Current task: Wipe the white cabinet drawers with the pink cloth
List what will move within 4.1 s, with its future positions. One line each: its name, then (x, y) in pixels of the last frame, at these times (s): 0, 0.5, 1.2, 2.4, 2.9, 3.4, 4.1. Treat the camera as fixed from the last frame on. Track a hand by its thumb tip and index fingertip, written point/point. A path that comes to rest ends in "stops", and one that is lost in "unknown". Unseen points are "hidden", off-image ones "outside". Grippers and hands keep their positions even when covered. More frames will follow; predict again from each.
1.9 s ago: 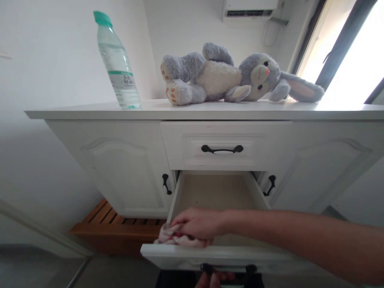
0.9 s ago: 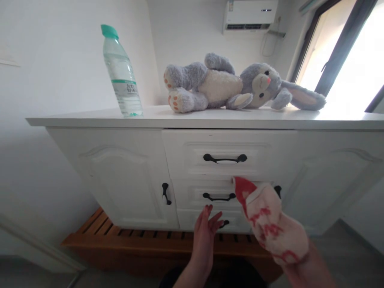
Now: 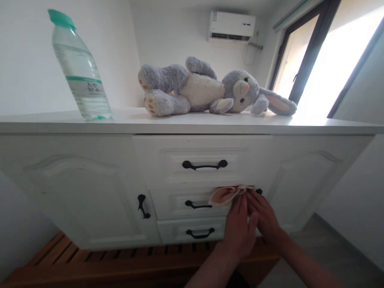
pink and red cloth: (231, 194) (216, 215) (155, 202) (186, 216) (176, 201) (193, 212) (172, 229)
left hand: (254, 216)/(243, 195) (225, 233)/(221, 216) (166, 220)/(164, 204) (196, 232)/(196, 216) (185, 218)/(187, 201) (174, 235)/(180, 220) (180, 239)/(177, 228)
right hand: (244, 208)/(236, 196) (226, 226)/(219, 218) (166, 214)/(164, 204) (199, 227)/(193, 217) (191, 219)/(184, 205) (206, 213)/(198, 208) (182, 238)/(174, 225)

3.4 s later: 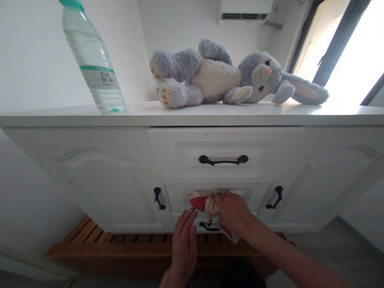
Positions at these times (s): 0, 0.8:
pink and red cloth: (209, 206) (187, 220)
left hand: (191, 227)/(196, 213) (195, 230)/(191, 220)
right hand: (222, 208)/(213, 202) (197, 229)/(189, 217)

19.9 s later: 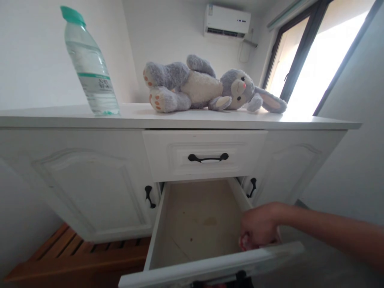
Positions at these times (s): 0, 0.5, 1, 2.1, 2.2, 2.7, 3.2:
pink and red cloth: (247, 242) (162, 262) (311, 242) (247, 180) (241, 186) (185, 203) (189, 188)
white drawer with black handle: hidden hidden (208, 216) (207, 187) stops
right hand: (251, 245)/(250, 254) outside (326, 239)/(319, 225) (239, 192)/(233, 183) (237, 199)/(231, 191) (176, 216)/(175, 210) (178, 199)/(175, 194)

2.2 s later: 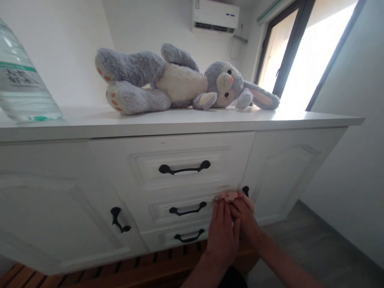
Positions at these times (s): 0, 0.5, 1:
pink and red cloth: (233, 198) (168, 221) (169, 206)
left hand: (235, 221)/(227, 204) (162, 253)/(157, 237) (155, 240)/(152, 219)
right hand: (229, 214)/(221, 205) (157, 239)/(155, 232) (155, 222)/(151, 215)

